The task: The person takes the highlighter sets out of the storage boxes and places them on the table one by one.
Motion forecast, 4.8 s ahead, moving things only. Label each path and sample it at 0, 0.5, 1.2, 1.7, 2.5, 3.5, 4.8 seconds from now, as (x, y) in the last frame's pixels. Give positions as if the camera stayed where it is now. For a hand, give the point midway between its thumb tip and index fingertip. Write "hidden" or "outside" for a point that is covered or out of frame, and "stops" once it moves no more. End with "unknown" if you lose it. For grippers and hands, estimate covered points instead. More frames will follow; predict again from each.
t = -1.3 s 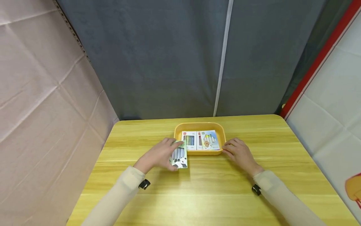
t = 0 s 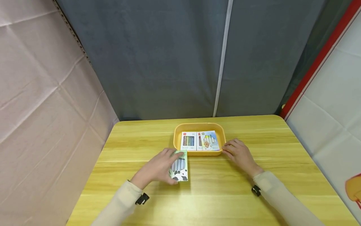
green panda highlighter box: (178, 166) (178, 169) (178, 175) (178, 179) (177, 181) stops
left hand: (180, 169) (180, 172) (180, 179) (180, 182) (179, 184) stops

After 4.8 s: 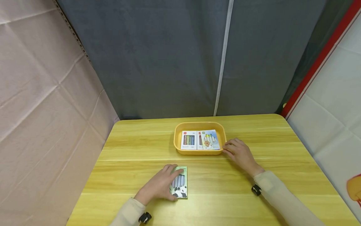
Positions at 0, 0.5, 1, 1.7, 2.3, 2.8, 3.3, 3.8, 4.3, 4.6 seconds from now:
left hand: (180, 186) (180, 186) (180, 186) (180, 183) (181, 178) (182, 174) (184, 169) (186, 164) (187, 163) (188, 162)

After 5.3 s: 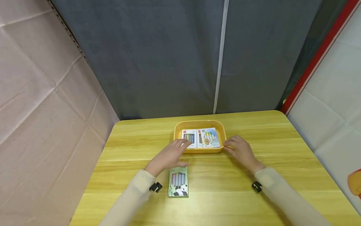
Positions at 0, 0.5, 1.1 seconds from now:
left hand: (191, 154) (195, 150) (197, 147)

